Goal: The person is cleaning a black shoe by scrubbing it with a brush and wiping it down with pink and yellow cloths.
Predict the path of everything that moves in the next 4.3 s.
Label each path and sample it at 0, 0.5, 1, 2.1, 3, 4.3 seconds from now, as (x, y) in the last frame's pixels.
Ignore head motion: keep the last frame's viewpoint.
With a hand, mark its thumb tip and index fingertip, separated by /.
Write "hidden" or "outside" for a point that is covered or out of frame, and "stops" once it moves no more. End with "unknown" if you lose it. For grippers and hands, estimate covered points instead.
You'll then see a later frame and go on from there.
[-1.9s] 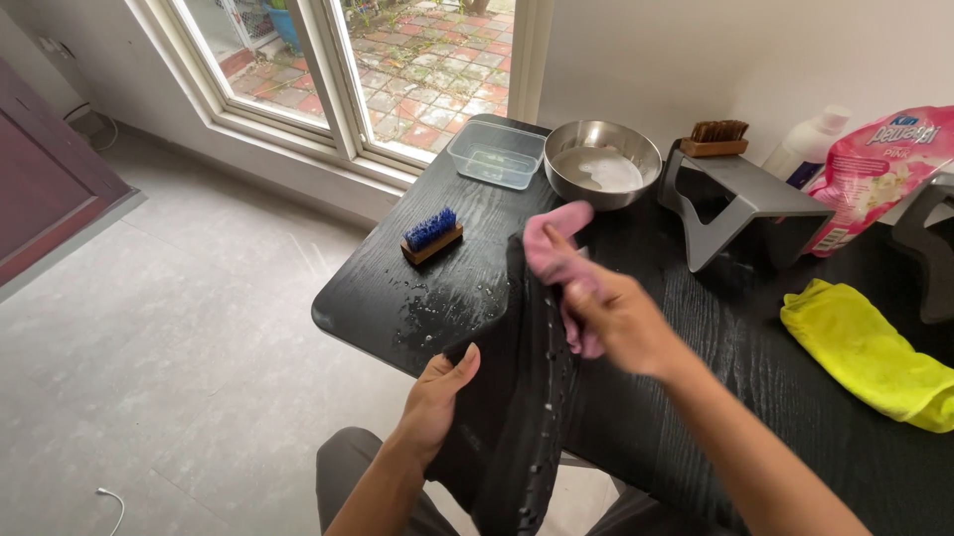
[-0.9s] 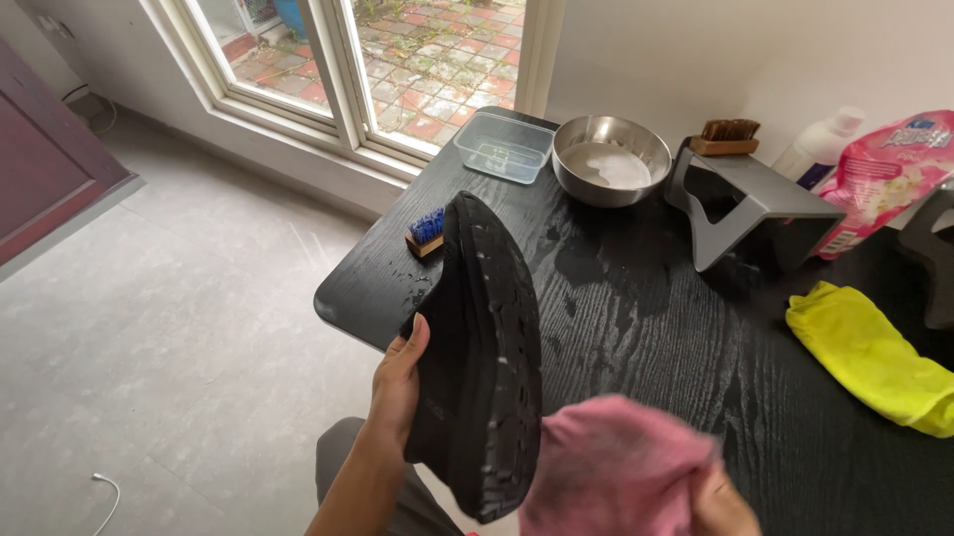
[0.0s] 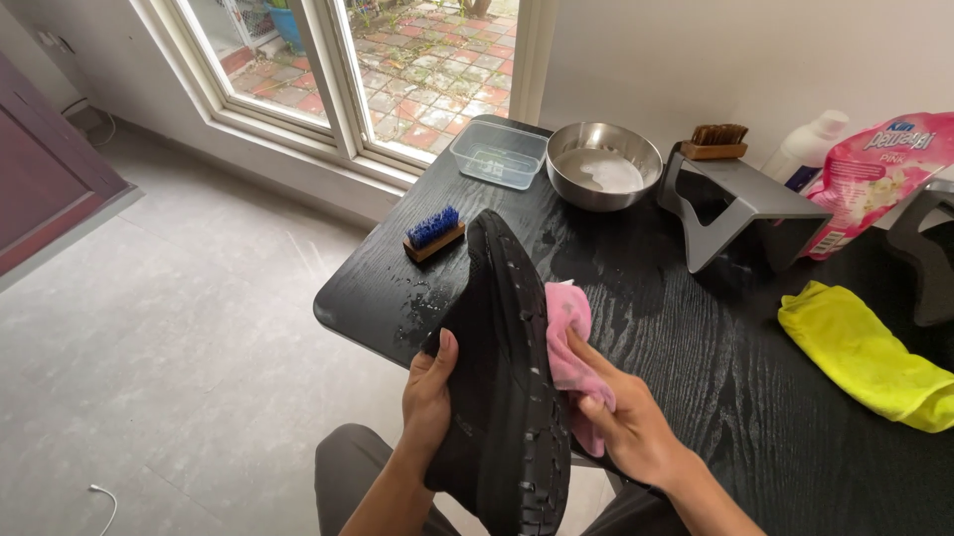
black slip-on shoe: (499, 380) (480, 344) (474, 350) (485, 350) (508, 314) (524, 317)
pink cloth: (574, 357) (570, 422) (597, 473) (579, 362) (695, 330) (671, 406)
left hand: (448, 330)/(461, 354) (422, 317)/(418, 350) (398, 319)/(423, 320) (416, 320)/(437, 329) (490, 345)/(466, 385) (537, 383)/(483, 397)
right hand: (582, 395)/(554, 346) (585, 493)/(551, 426) (609, 441)/(713, 508) (614, 348)/(575, 337) (776, 348)/(710, 315) (697, 402)/(690, 372)

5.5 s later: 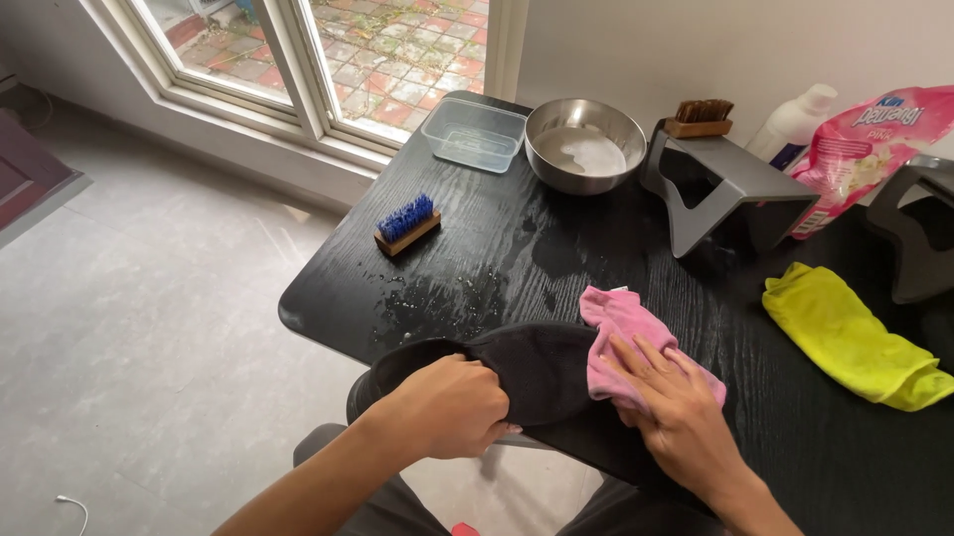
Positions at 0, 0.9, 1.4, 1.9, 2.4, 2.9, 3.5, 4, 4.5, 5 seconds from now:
black slip-on shoe: (507, 372) (507, 374) (504, 384) (500, 378) (503, 374) (506, 371) (506, 371) (509, 349) (491, 324) (495, 313)
pink cloth: (638, 345) (657, 356) (624, 340) (573, 344) (705, 316) (658, 356) (654, 364) (709, 340) (789, 415) (736, 401)
left hand: (516, 427)/(473, 422) (505, 431)/(477, 438) (503, 463)/(504, 485) (496, 439)/(493, 454) (505, 432)/(482, 443) (526, 436)/(492, 436) (519, 433)/(487, 436) (527, 387)/(482, 399) (515, 323)/(470, 315) (504, 359)/(475, 373)
right hand: (628, 402)/(608, 360) (675, 364)/(658, 407) (612, 327)/(597, 347) (514, 310)/(510, 328) (767, 272)/(749, 309) (666, 355)/(648, 396) (661, 347)/(624, 400) (789, 330)/(728, 324) (933, 379)/(864, 358) unknown

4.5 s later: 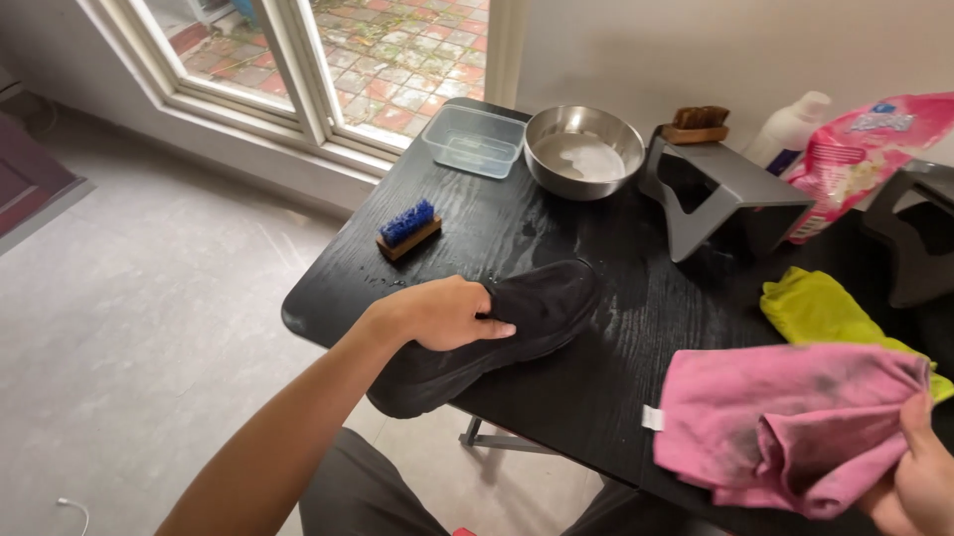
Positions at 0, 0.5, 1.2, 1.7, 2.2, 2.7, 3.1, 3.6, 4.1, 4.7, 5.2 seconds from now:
black slip-on shoe: (489, 337) (497, 323) (504, 302) (505, 304) (512, 314) stops
pink cloth: (787, 424) (728, 407) (674, 391) (656, 381) (804, 398) outside outside (900, 453) (912, 525) hidden outside
left hand: (514, 333)/(469, 326) (503, 369)/(474, 383) (611, 340)/(551, 352) (605, 343)/(544, 355) (686, 388)/(660, 291) (713, 412)/(706, 378) (719, 346)/(706, 333) (700, 316)/(685, 311) (814, 419)/(843, 363) (932, 508)/(916, 464) (923, 428)/(903, 414)

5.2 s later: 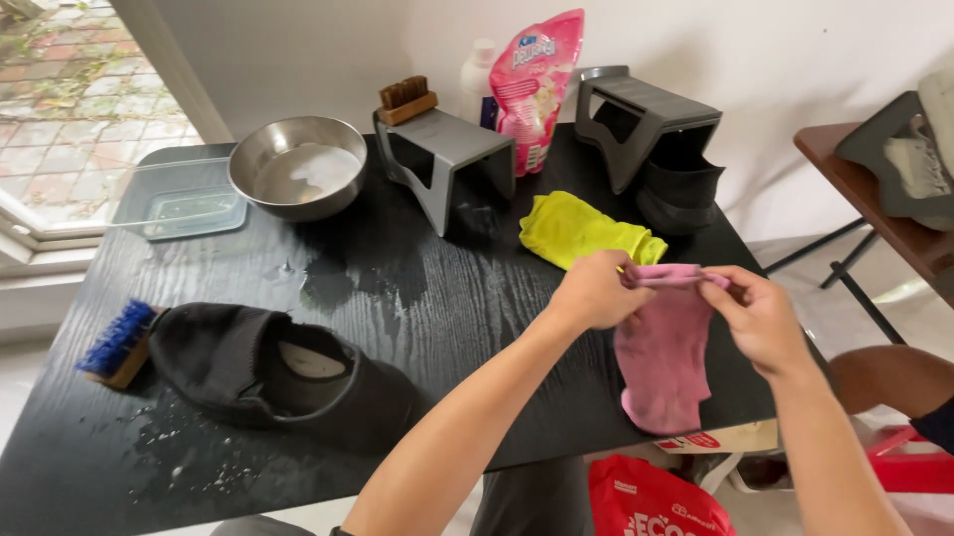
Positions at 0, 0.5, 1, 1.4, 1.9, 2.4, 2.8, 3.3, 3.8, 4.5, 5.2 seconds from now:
black slip-on shoe: (280, 375) (280, 375) (280, 375) (280, 375) (280, 375) (313, 392) (377, 450) (308, 391) (298, 383) (317, 401) (297, 385)
pink cloth: (663, 342) (667, 343) (672, 306) (789, 286) (693, 362) (657, 355) stops
yellow cloth: (586, 234) (586, 234) (586, 234) (586, 234) (586, 234) (592, 229) (561, 262) (537, 252) (452, 225) (444, 324) (329, 507)
left hand: (649, 296)/(638, 288) (649, 312)/(655, 311) (672, 323)/(676, 268) (684, 266)/(691, 271) (620, 441)/(614, 413) (373, 487)/(339, 499) outside (279, 435)/(215, 477) (269, 457)/(221, 474) outside/(253, 497) (262, 529)/(273, 506)
right hand: (704, 288)/(696, 276) (726, 337)/(716, 323) (711, 297)/(695, 282) (893, 257)/(869, 243) (735, 365)/(728, 339) (610, 249)/(609, 243) (569, 292)/(593, 249) (588, 198)/(550, 198) (465, 224)/(473, 185) (459, 326)/(473, 285) (364, 519)/(372, 465)

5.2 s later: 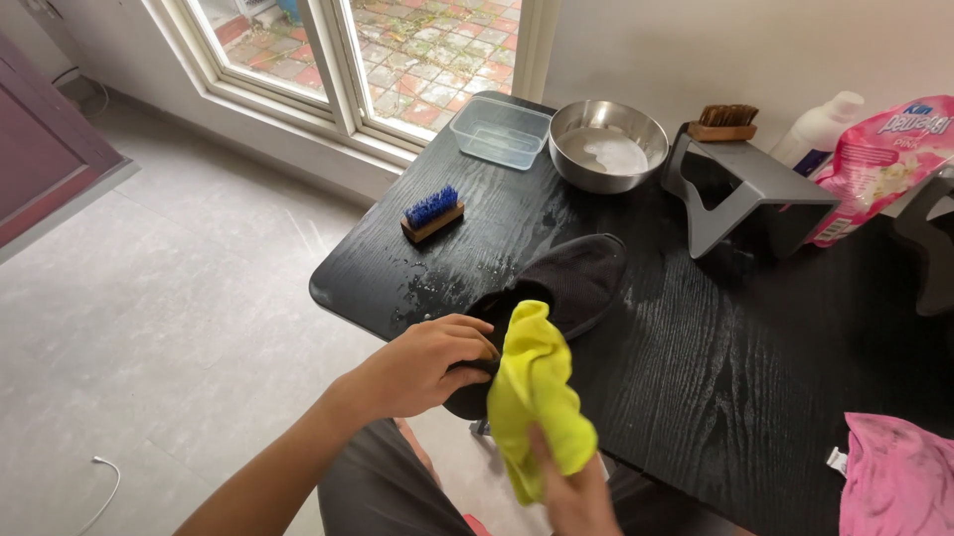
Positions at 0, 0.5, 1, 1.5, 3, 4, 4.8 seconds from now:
black slip-on shoe: (540, 298) (537, 312) (528, 303) (497, 303) (531, 373) (538, 351) (541, 352)
yellow cloth: (537, 395) (614, 344) (570, 429) (581, 321) (696, 288) (665, 276) (702, 353)
left hand: (488, 377)/(499, 368) (490, 381)/(510, 372) (514, 383)/(509, 373) (532, 385)/(512, 373) (638, 301)/(609, 328) (605, 272)/(582, 277) (575, 325)/(564, 306)
right hand: (534, 427)/(549, 395) (595, 361)/(599, 344) (575, 430)/(582, 408) (580, 370)/(559, 346) (672, 324)/(665, 333) (636, 345)/(634, 349) (719, 380)/(725, 358)

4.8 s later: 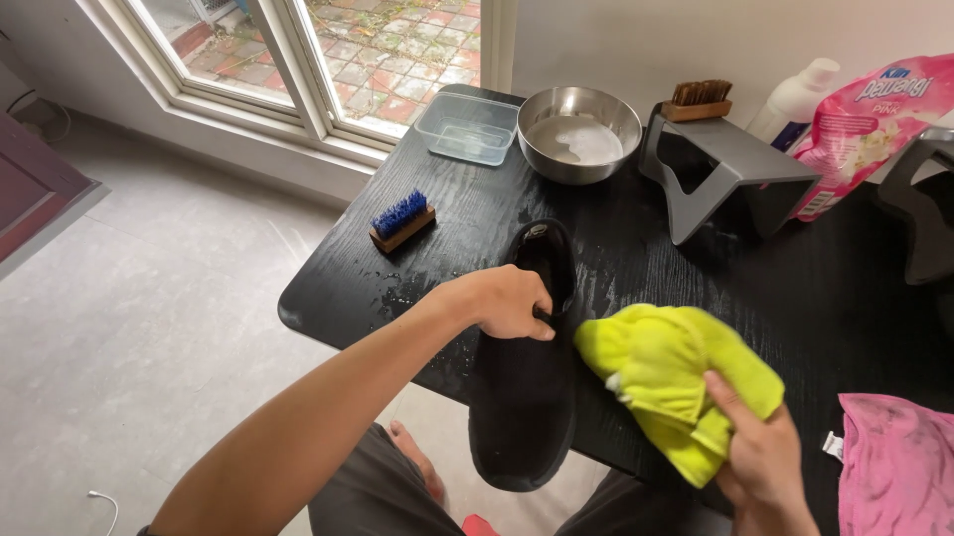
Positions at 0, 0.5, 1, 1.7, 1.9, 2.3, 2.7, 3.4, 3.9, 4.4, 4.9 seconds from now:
black slip-on shoe: (525, 360) (535, 352) (538, 347) (533, 337) (561, 335) (544, 320) (539, 323) (524, 306) (511, 315) (521, 307) (518, 301)
yellow cloth: (675, 380) (583, 322) (665, 384) (619, 396) (713, 376) (774, 343) (635, 320) (719, 318) (574, 332) (815, 311) (566, 366)
left hand: (555, 333)/(544, 311) (551, 303)/(565, 303) (555, 295)/(550, 299) (556, 285)/(538, 289) (568, 333)/(498, 329) (558, 290)/(508, 298) (558, 280)/(530, 285) (476, 379)/(435, 273) (477, 367)/(454, 316) (475, 359)/(456, 320) (481, 371)/(457, 314)
right hand: (709, 378)/(714, 353) (609, 382)/(590, 373) (689, 402)/(673, 405) (715, 445)/(631, 412) (774, 402)/(720, 338) (834, 337)/(816, 315) (610, 386)/(622, 313) (719, 322)/(737, 311) (595, 385)/(583, 331) (806, 357)/(818, 334) (567, 398)/(558, 355)

